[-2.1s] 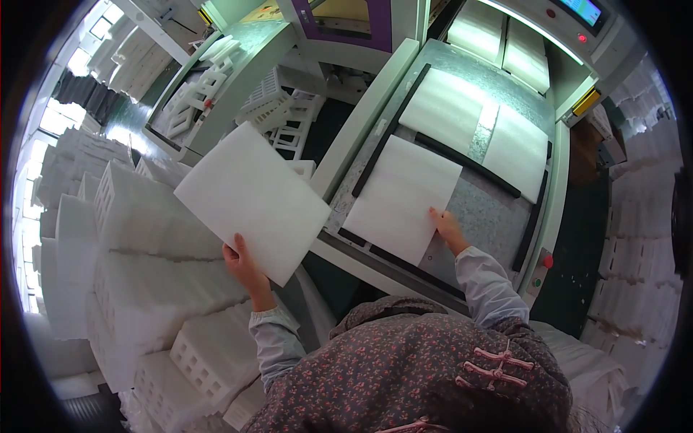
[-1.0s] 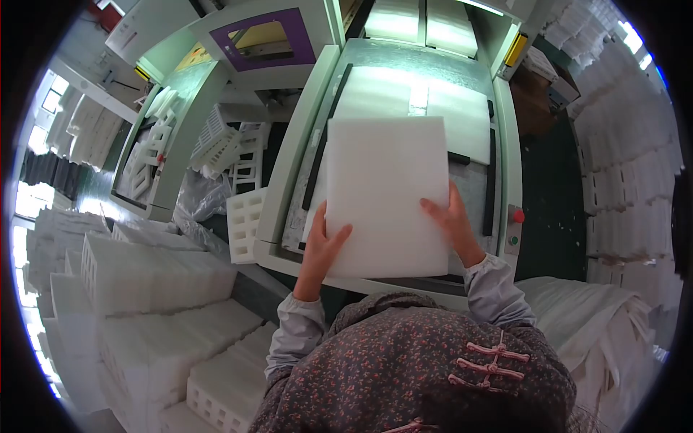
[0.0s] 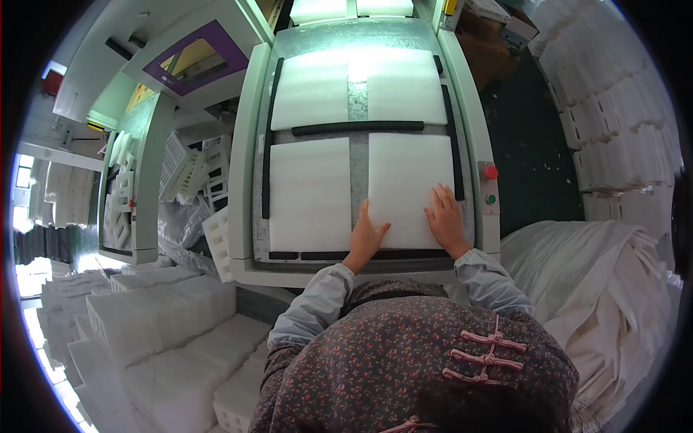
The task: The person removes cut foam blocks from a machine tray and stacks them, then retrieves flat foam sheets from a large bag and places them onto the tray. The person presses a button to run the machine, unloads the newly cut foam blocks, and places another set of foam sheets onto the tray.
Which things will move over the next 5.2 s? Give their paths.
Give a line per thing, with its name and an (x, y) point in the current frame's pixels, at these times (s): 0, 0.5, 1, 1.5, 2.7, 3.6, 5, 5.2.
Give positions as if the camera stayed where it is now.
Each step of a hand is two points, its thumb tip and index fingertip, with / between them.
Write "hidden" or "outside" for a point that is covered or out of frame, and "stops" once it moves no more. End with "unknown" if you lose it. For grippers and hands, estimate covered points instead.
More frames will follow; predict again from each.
white foam block with eight slots: (231, 418) (231, 418) (231, 418) (231, 418) (231, 418) (246, 426) (259, 432) outside
left hand: (387, 228)/(367, 202) (384, 234)/(369, 210) (316, 284)/(307, 273) (278, 360)/(272, 354) (299, 418)/(299, 415) (284, 413)/(285, 409) (304, 417)/(300, 411) unknown
right hand: (430, 208)/(437, 188) (427, 207)/(429, 187) (437, 212)/(437, 202) (290, 312)/(283, 307) outside outside outside outside

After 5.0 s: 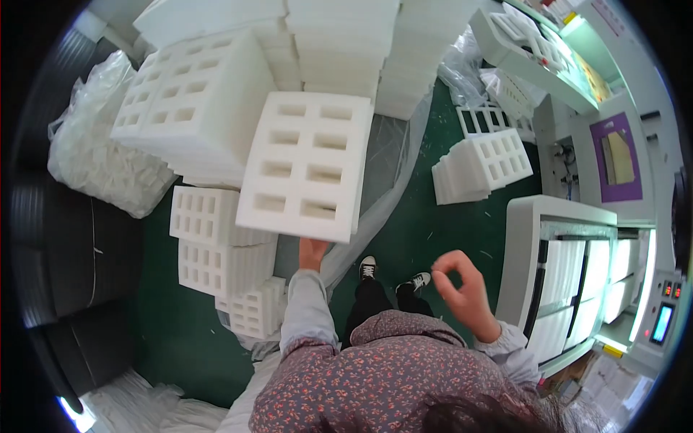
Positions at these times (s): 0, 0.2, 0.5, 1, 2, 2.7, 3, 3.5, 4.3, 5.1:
white foam block with eight slots: (305, 162) (368, 175) (532, 222) (642, 277) (609, 262) (607, 264) (609, 268) (610, 272) (604, 271) (602, 268)
white foam block with eight slots: hidden hidden hidden hidden (526, 181) (534, 183) (571, 194) (571, 194) hidden hidden
right hand: (439, 279)/(440, 272) (414, 279)/(418, 253) (476, 279)/(494, 252) (617, 299)/(626, 297) (596, 279)/(600, 276) (593, 280)/(598, 276) (597, 287)/(601, 288) (594, 287)/(592, 288) (593, 287)/(590, 289) (599, 286)/(596, 287)

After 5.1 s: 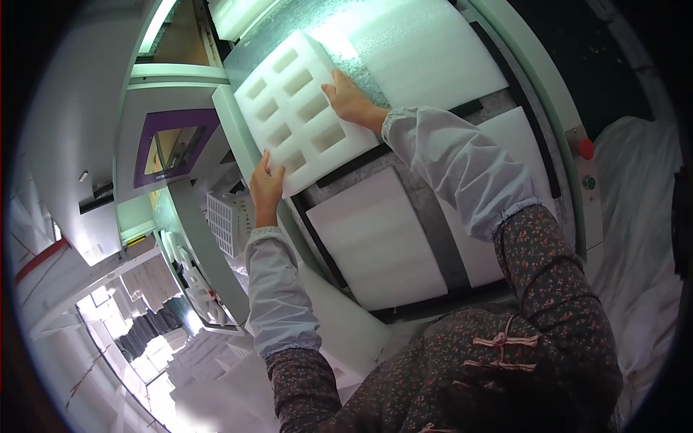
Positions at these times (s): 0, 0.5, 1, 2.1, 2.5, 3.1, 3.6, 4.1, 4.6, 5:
white foam block with eight slots: hidden hidden (301, 341) (384, 46) (406, 33) (413, 41) (411, 46) stops
left hand: (281, 171)/(268, 155) (274, 175)/(258, 157) (296, 367)/(289, 361) (410, 72)/(369, 30) (421, 30)/(396, 16) (430, 41)/(406, 29) (373, 41)/(352, 49) (373, 52)/(364, 67) stops
right hand: (325, 88)/(332, 81) (331, 90)/(327, 79) (389, 229)/(376, 197) (562, 152)/(548, 113) (570, 145)/(563, 119) (557, 129)/(549, 104) (453, 9)/(463, 13) (446, 17)/(459, 20) stops

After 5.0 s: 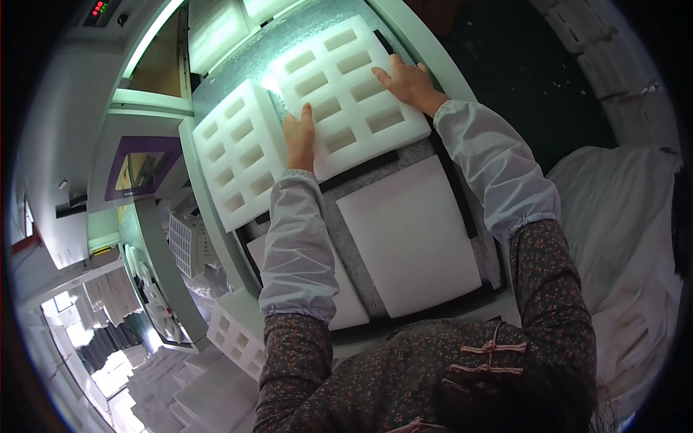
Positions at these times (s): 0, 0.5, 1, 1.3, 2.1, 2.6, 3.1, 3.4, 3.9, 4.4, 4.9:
white foam block with eight slots: (235, 339) (235, 339) (251, 350) (254, 346) (236, 346) (403, 258) (408, 252) (412, 252) (409, 248) (413, 244) (421, 250)
left hand: (307, 105)/(303, 116) (282, 111)/(261, 114) (248, 363)/(241, 358) (259, 362)/(245, 360) (262, 379)/(249, 365) (344, 311)/(354, 293) (367, 299)/(365, 282) (372, 300)/(369, 284) (365, 273)/(354, 259) (361, 259)/(367, 266) (363, 261)/(370, 266)
right hand: (376, 72)/(394, 69) (377, 72)/(393, 60) (361, 135)/(367, 102) (370, 280)/(362, 253) (380, 349)/(372, 319) (458, 300)/(461, 272) (460, 284)/(467, 260) (463, 282)/(470, 262) (466, 282)/(476, 260) (466, 283)/(479, 259) (471, 280)/(487, 247)

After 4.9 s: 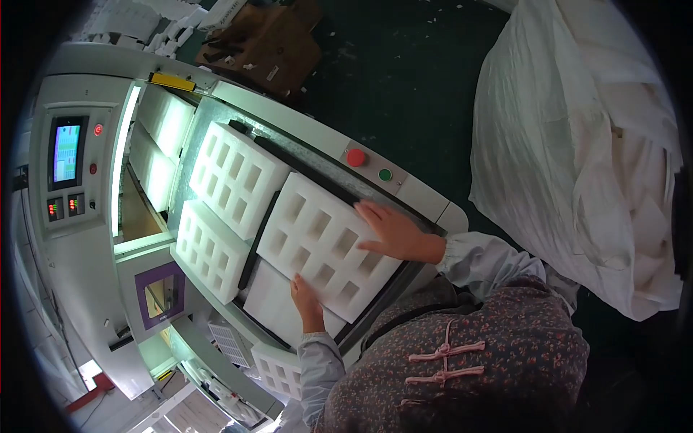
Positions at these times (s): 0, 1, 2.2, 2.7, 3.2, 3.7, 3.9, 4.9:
white foam block with eight slots: (278, 372) (289, 387) (232, 376) (266, 341) (281, 323) stops
left hand: (297, 276)/(307, 277) (272, 366)/(262, 366) (276, 400)/(252, 404) (273, 376)/(269, 367) (286, 354)/(284, 346) (293, 352)/(286, 346) (295, 353)/(286, 349) (299, 356)/(295, 348)
right hand: (363, 243)/(358, 209) (335, 228)/(323, 221) (263, 402)/(252, 389) (280, 347)/(280, 333) (296, 328)/(300, 313) (301, 319)/(306, 306) stops

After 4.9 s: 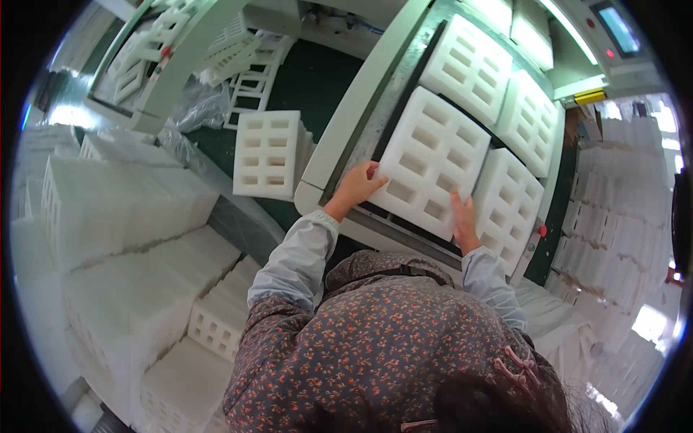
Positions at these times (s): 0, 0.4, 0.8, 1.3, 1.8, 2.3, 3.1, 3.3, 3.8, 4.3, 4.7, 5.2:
white foam block with eight slots: (508, 208) (508, 208) (508, 208) (508, 208) (508, 208) (508, 208) (508, 213) (516, 218) (521, 218) (520, 220) (524, 224) (532, 229)
white foam block with eight slots: (431, 161) (435, 160) (436, 160) (431, 160) (424, 163) (447, 159) stops
left hand: (385, 183)/(379, 170) (424, 194)/(432, 165) (432, 204)/(442, 175) (432, 204)/(441, 175) unknown
right hand: (456, 193)/(457, 190) (455, 194)/(459, 189) (485, 143)/(494, 136) (463, 120)/(469, 133) (462, 122)/(469, 119) (510, 211)/(518, 202) (515, 219)/(524, 210) (522, 244)/(533, 232) (514, 259)/(525, 246) (516, 266)/(511, 260) (517, 264)/(516, 256) (530, 258)/(535, 253)

